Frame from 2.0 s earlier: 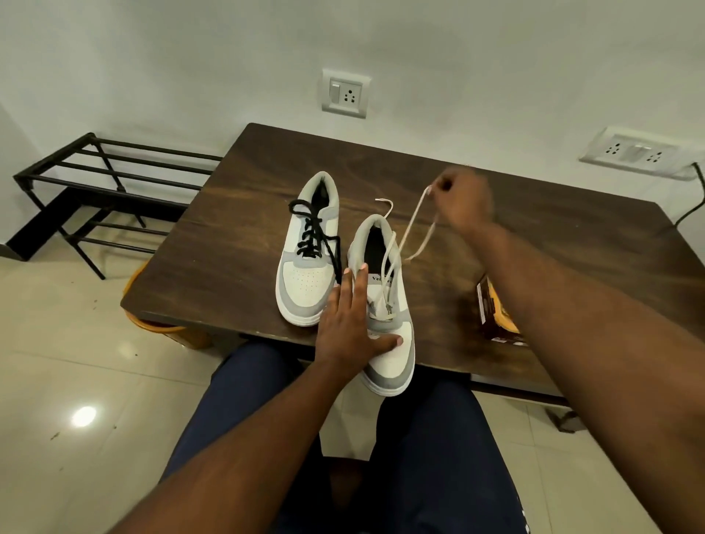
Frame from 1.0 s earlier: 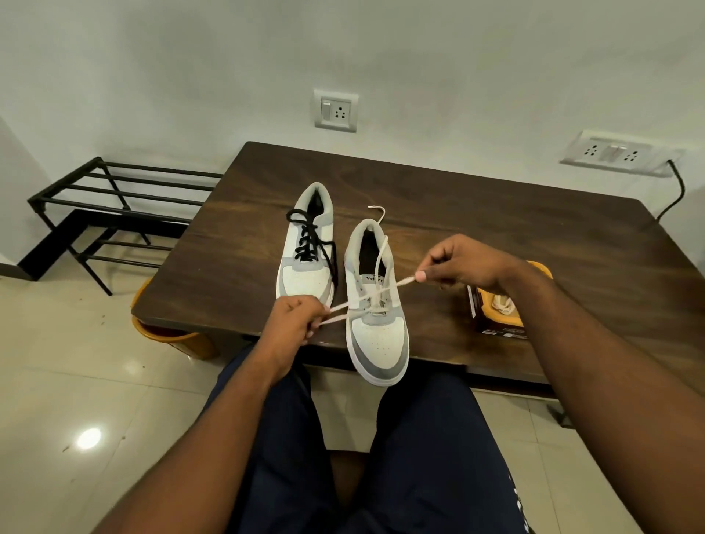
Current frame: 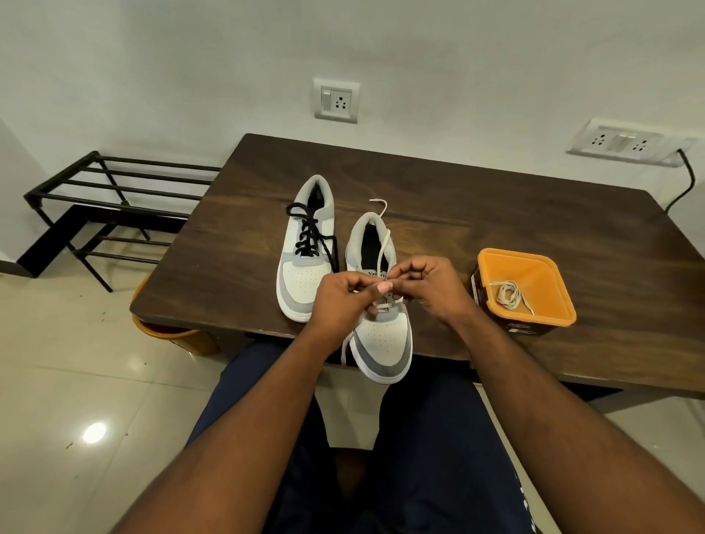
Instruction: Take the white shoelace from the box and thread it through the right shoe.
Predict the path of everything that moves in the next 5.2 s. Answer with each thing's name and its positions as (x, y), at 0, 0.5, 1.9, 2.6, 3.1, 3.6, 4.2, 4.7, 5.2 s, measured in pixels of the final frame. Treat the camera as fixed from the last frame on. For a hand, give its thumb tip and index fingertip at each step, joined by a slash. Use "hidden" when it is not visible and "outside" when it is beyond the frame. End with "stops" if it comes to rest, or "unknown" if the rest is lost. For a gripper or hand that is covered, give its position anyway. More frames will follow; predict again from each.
white shoelace: (381, 292) (381, 283) (387, 296) (389, 293) (390, 293) (392, 298) (397, 292) (387, 299) (396, 293)
left hand: (388, 286)/(389, 282) (374, 286)/(381, 290) (383, 288)/(380, 296) (384, 292)/(387, 301) (387, 293)/(389, 303) (387, 292)/(392, 298) (395, 302)/(373, 272) (402, 318)/(371, 274) (403, 318)/(371, 272)
right hand: (387, 285)/(389, 278) (377, 295)/(396, 296) (397, 297)/(392, 298) (396, 298)/(391, 298) (397, 298)/(392, 298) (397, 299)/(393, 299) (456, 220)/(455, 219) (395, 288)/(395, 291) (438, 238)/(437, 239)

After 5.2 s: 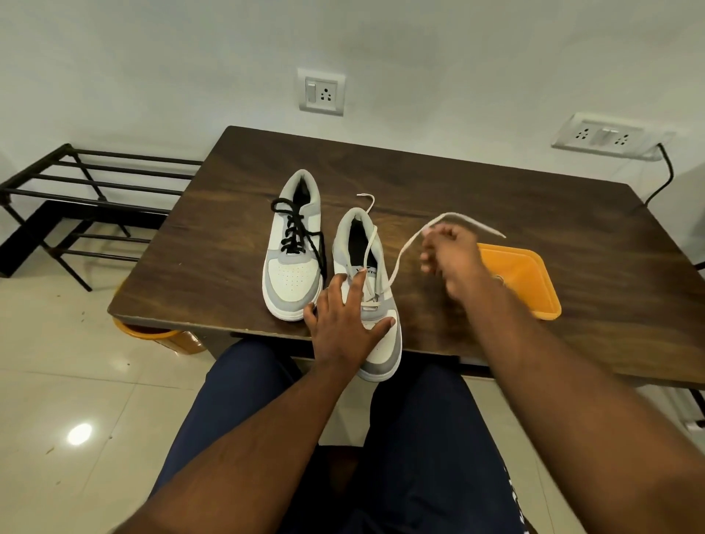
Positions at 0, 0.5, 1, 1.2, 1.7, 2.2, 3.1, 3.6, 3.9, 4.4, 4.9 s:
white shoelace: (384, 290) (377, 294) (375, 291) (375, 287) (385, 298) (390, 311) (371, 304) (355, 297) (356, 299) (360, 295) (362, 295)
left hand: (391, 314)/(358, 268) (392, 314)/(342, 262) (393, 318)/(341, 265) (394, 316)/(341, 263) (383, 300)/(375, 307) (380, 318)/(371, 308) (345, 285)/(348, 296) (345, 284)/(351, 293) (345, 296)/(349, 291) (241, 290)/(243, 281) (327, 290)/(332, 295)
right hand: (425, 234)/(425, 235) (400, 245)/(398, 247) (372, 228)/(369, 218) (385, 176)/(390, 165) (372, 347)/(370, 344) (408, 297)/(412, 300) (364, 285)/(362, 288) (358, 288)/(356, 296) (357, 287)/(351, 297) (357, 306)/(366, 280) (371, 294)/(363, 282)

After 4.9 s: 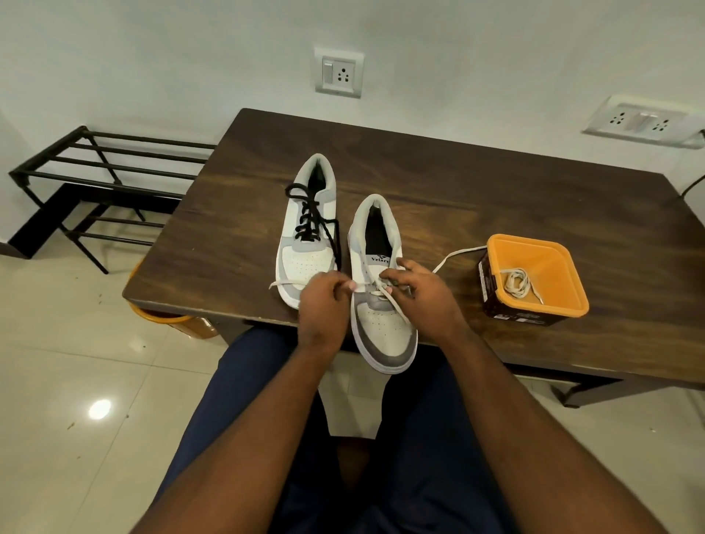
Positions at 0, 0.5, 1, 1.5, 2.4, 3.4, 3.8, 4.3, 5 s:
white shoelace: (379, 286) (379, 287) (382, 290) (381, 285) (383, 286) (385, 280) (390, 281) (384, 280) (395, 276)
left hand: (343, 280)/(347, 285) (331, 280)/(333, 281) (361, 272)/(362, 291) (320, 242)/(327, 245) (368, 288)/(366, 302) (358, 281)/(354, 272) (391, 272)/(389, 278) (381, 261)/(385, 264) (390, 266)/(392, 278)
right hand: (388, 285)/(380, 273) (400, 286)/(384, 276) (401, 287)/(404, 267) (415, 280)/(405, 268) (391, 288)/(386, 282) (420, 274)/(412, 266) (399, 262)/(401, 261) (387, 266)/(393, 272) (404, 275)/(394, 270)

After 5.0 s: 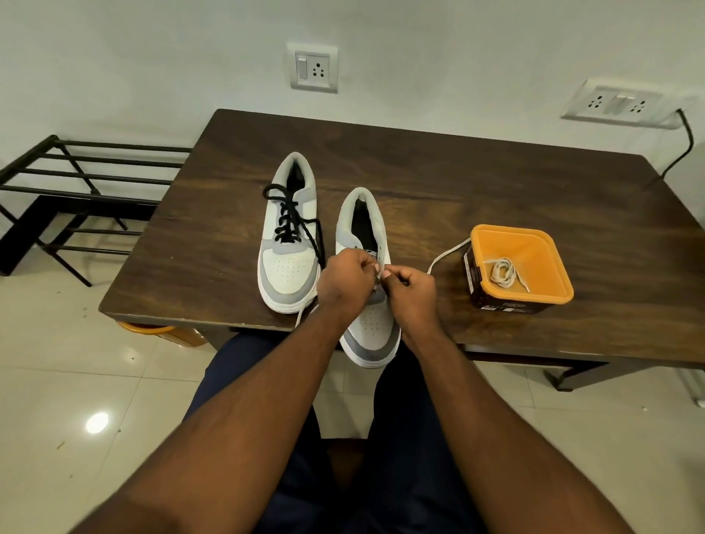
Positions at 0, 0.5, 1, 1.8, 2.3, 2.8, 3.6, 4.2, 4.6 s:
white shoelace: (379, 273) (380, 275) (381, 274) (382, 271) (382, 271) (379, 272) (369, 287) (376, 284) (376, 279)
left hand: (373, 263)/(376, 275) (382, 269)/(381, 279) (374, 276)/(355, 247) (373, 278)/(354, 249) (372, 277)/(353, 250) (371, 278)/(353, 250) (348, 283)/(362, 295) (369, 281)/(371, 288) (354, 279)/(357, 264)
right hand: (387, 271)/(378, 267) (382, 268)/(377, 271) (449, 177)/(446, 178) (400, 234)/(399, 232) (391, 249)/(390, 248) (394, 241)/(396, 235) (376, 283)/(355, 266) (370, 291)/(359, 276) (392, 287)/(391, 245)

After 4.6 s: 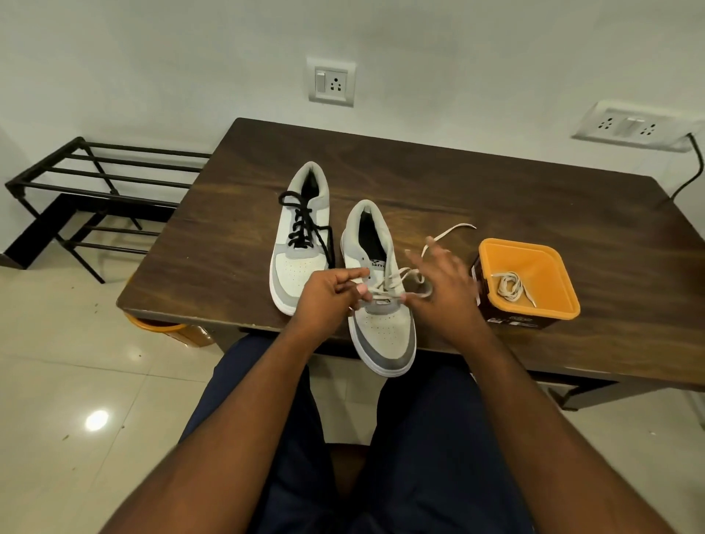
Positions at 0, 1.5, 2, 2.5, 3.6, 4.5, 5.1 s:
white shoelace: (386, 286) (372, 282) (373, 285) (377, 280) (371, 282) (371, 280) (382, 282)
left hand: (364, 285)/(368, 271) (370, 291)/(363, 258) (365, 288)/(360, 275) (246, 259)/(233, 250) (335, 271)/(339, 274) (357, 270)/(359, 283) (379, 279)/(381, 285)
right hand: (401, 295)/(402, 253) (373, 271)/(367, 268) (373, 278)/(365, 282) (392, 283)/(379, 261) (387, 279)/(380, 273) (384, 282)/(383, 282) (395, 276)/(392, 269)

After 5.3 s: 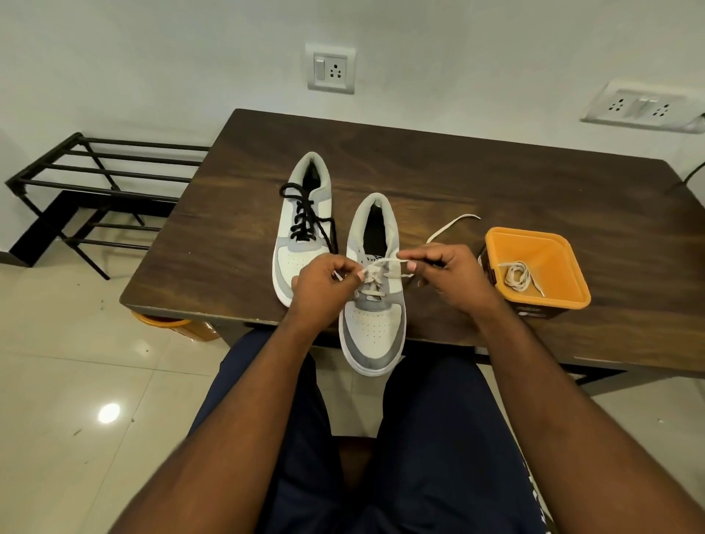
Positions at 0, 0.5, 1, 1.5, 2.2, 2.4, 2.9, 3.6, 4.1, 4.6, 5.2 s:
left hand: (360, 271)/(366, 267) (379, 259)/(384, 254) (363, 254)/(369, 255) (380, 263)/(378, 273) (379, 260)/(386, 264) (382, 265)/(386, 261) (381, 283)/(365, 243) (382, 282)/(366, 243) (383, 280)/(347, 254) (375, 287)/(380, 311) (352, 260)/(355, 262)
right hand: (407, 266)/(398, 251) (395, 257)/(393, 247) (397, 252)/(404, 255) (386, 267)/(381, 265) (393, 267)/(387, 267) (393, 265)/(389, 267) (418, 241)/(412, 230) (435, 210)/(434, 206) (399, 305)/(393, 291) (397, 255)/(398, 248) (422, 263)/(418, 254)

